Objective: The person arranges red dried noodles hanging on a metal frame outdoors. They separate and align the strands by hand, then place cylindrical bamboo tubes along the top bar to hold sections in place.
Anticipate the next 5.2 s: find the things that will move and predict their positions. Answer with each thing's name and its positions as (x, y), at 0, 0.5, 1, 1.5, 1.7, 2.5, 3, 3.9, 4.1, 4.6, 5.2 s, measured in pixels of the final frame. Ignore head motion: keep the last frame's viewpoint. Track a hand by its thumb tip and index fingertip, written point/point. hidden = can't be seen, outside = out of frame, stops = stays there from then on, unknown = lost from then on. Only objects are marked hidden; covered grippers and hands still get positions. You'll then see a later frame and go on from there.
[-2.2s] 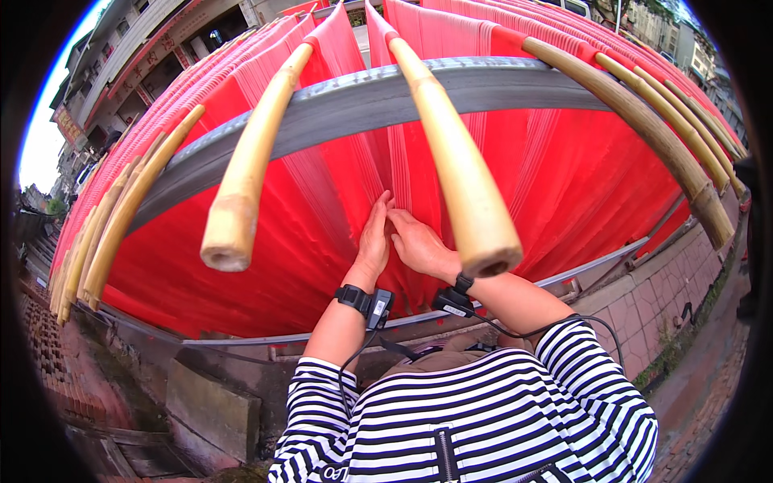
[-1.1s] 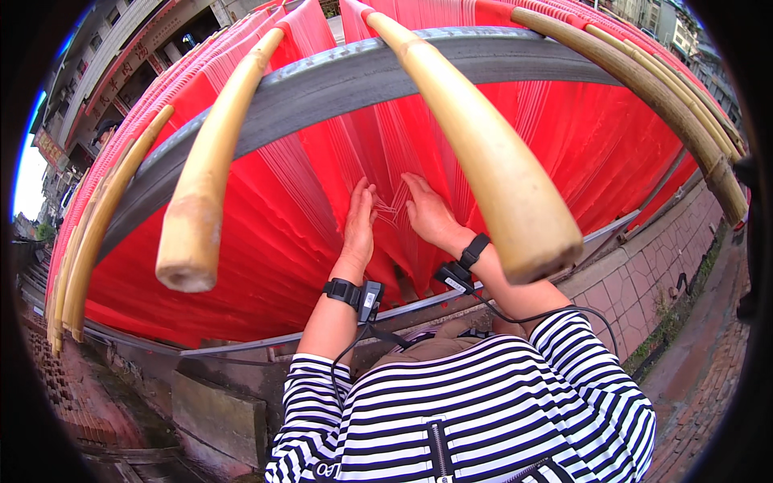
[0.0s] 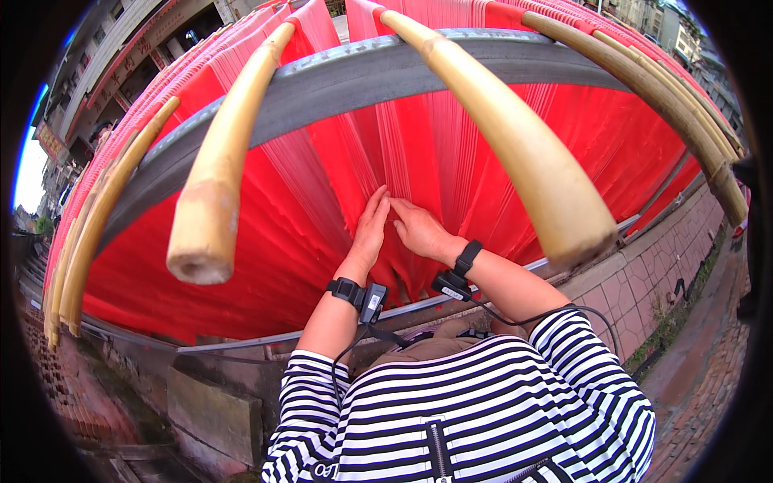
sheet of red noodles: (380, 163) (378, 163) (377, 164) (385, 165) (388, 167) (390, 168) (393, 172) (359, 166) (363, 171) (376, 163) (380, 166)
left hand: (384, 198)/(385, 186) (375, 198)/(370, 186) (374, 197)/(370, 185) (377, 198)/(372, 185) (378, 198)/(373, 185) (370, 198)/(364, 186) (371, 199)/(365, 187) (398, 207)/(400, 194) (400, 226)/(400, 202) (395, 239)/(393, 204) (388, 233)/(386, 197)
right hand: (398, 221)/(388, 198) (384, 224)/(377, 200) (387, 219)/(378, 193) (413, 218)/(405, 190) (420, 213)/(411, 189) (433, 204)/(424, 182) (438, 203)/(430, 181) (419, 210)/(409, 186) (415, 211)/(404, 186) (414, 221)/(402, 194) (409, 213)/(398, 192)

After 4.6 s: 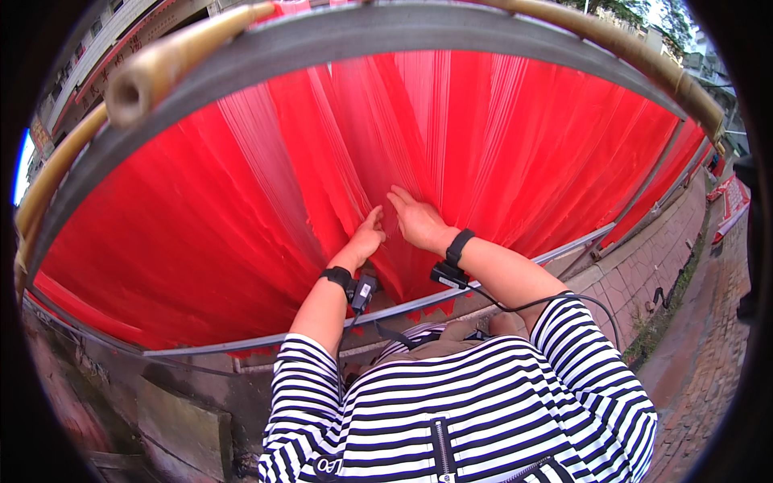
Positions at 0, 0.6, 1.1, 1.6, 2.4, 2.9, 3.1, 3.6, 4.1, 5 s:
sheet of red noodles: (368, 163) (374, 171) (367, 174) (363, 185) (354, 189) (364, 197) (363, 195) (362, 197) (366, 195) (365, 178)
left hand: (383, 239)/(381, 206) (376, 234)/(374, 198) (369, 233)/(362, 200) (372, 237)/(366, 205) (370, 241)/(369, 212) (372, 246)/(372, 212) (369, 248)/(369, 214) (365, 249)/(361, 217) (362, 251)/(357, 220) (366, 253)/(366, 222)
right hand: (405, 219)/(393, 193) (400, 211)/(390, 191) (396, 221)/(386, 199) (382, 231)/(369, 213) (386, 231)/(374, 211) (400, 230)/(390, 212) (403, 231)/(394, 213) (407, 231)/(399, 212) (411, 231)/(404, 213) (402, 237)/(393, 218)

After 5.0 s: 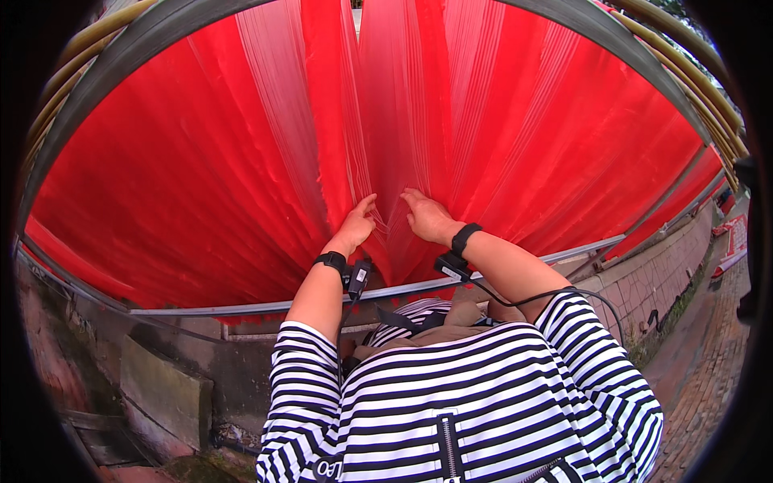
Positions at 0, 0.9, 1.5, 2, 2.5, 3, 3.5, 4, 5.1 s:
sheet of red noodles: (380, 145) (413, 126) stops
sheet of red noodles: (272, 139) (272, 139) (272, 139) (325, 108) (327, 125) (326, 132) (339, 139) (348, 145) (336, 122)
left hand: (371, 227)/(375, 194) (386, 218)/(391, 193) (340, 144)/(342, 135) (319, 131)/(313, 129) (328, 152)/(323, 151) (331, 166)/(326, 166) (311, 168)/(306, 173) (341, 177)/(339, 176) (377, 154)/(376, 132)
right hand: (411, 214)/(404, 194) (409, 233)/(404, 213) (428, 243)/(420, 237) (426, 245)/(417, 240) (371, 203)/(369, 188) (358, 177)/(363, 179) (414, 160)/(415, 163) (405, 180)/(400, 181) (388, 173)/(389, 175)

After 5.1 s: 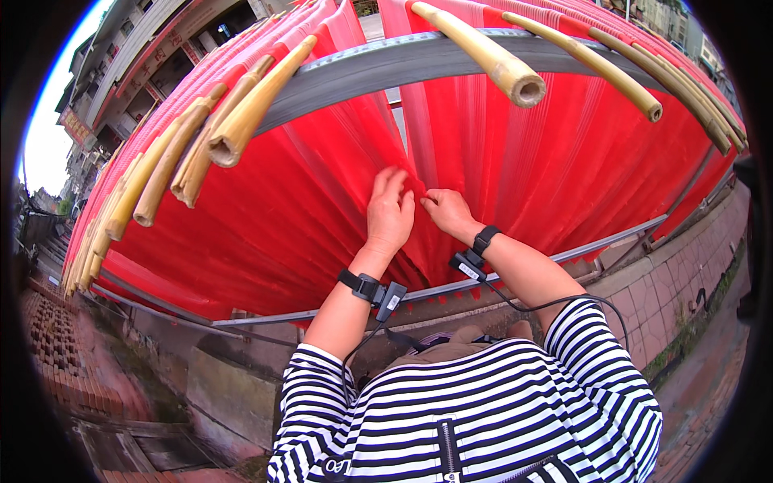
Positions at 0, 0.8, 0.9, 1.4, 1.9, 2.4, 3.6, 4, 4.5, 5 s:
sheet of red noodles: (362, 169) (346, 166) (345, 165) (357, 144) (389, 164) (388, 168) (385, 159) (391, 185) (385, 200) (385, 198)
left hand: (408, 193)/(404, 171) (391, 151)/(378, 121) (391, 152)/(378, 121) (388, 164)/(390, 134) (372, 153)/(359, 112) (374, 137)/(357, 100) (363, 136)/(348, 100) (379, 119)/(370, 95) (392, 117)/(395, 98) (381, 108)/(387, 95)
right hand: (423, 201)/(425, 201) (384, 158)/(399, 116) (379, 156)/(396, 112) (392, 126)/(393, 128) (401, 131)/(402, 133) (398, 132)/(398, 136) (404, 127)/(406, 131) (402, 152)/(407, 156) (389, 168)/(385, 135) (387, 156)/(387, 118)

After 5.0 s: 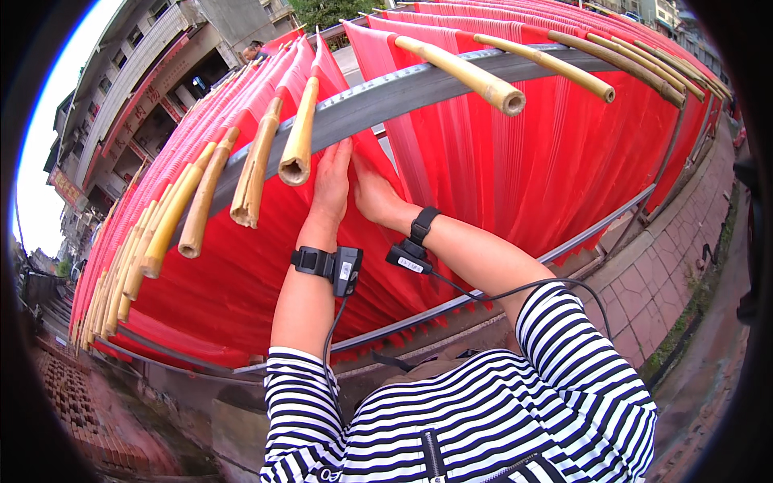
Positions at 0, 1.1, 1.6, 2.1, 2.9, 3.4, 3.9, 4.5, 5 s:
sheet of red noodles: (362, 223) (371, 222) (370, 222) (363, 200) (366, 204) (364, 201) (367, 204) (379, 228) (368, 223)
left hand: (342, 138)/(347, 126) (343, 136)/(339, 121) (351, 137)/(335, 124) (340, 142)/(323, 121) (335, 151)/(318, 130) (331, 156)/(315, 137) (341, 153)/(323, 130) (363, 150)/(349, 131) (357, 155)/(343, 135)
right hand: (359, 184)/(353, 148) (361, 169)/(352, 145) (352, 170)/(348, 158) (368, 164)/(357, 135) (376, 160)/(367, 130) (378, 156)/(372, 128) (376, 158)/(367, 133) (364, 190)/(360, 185) (373, 183)/(357, 169)

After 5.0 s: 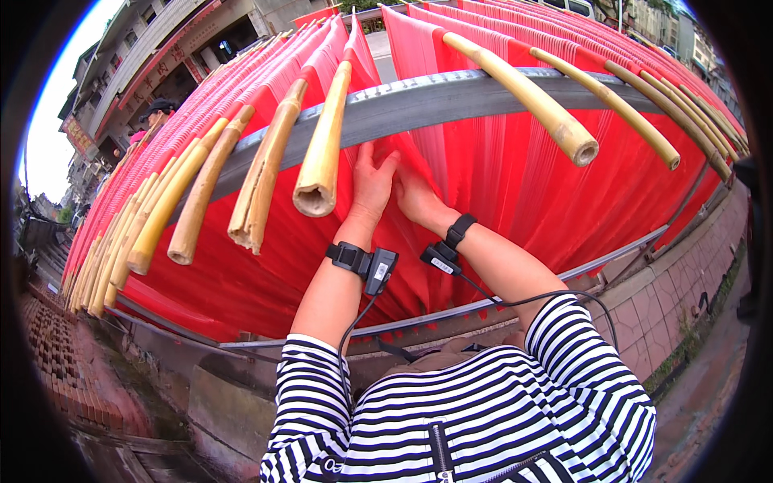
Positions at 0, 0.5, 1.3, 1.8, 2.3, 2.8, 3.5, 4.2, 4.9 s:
sheet of red noodles: (393, 223) (399, 215) (401, 207) (407, 213) (380, 228) stops
brownish bamboo pole: (207, 181) (207, 181) (207, 181) (207, 181) (207, 181) (205, 180) (183, 171) (182, 179) (207, 166)
left hand: (394, 152)/(381, 128) (388, 177)/(392, 154) (381, 198)/(391, 186) (401, 213)/(410, 200) (267, 280)/(268, 255) (226, 279)/(177, 235) (162, 243)/(142, 210) (169, 245)/(144, 216) (109, 304)/(86, 292)
right hand: (403, 183)/(389, 165) (415, 182)/(405, 162) (428, 176)/(417, 157) (415, 191)/(405, 173) (461, 295)/(451, 281) (489, 333)/(484, 315) (511, 351)/(507, 333) (486, 352)/(483, 334) (406, 335)/(399, 315)

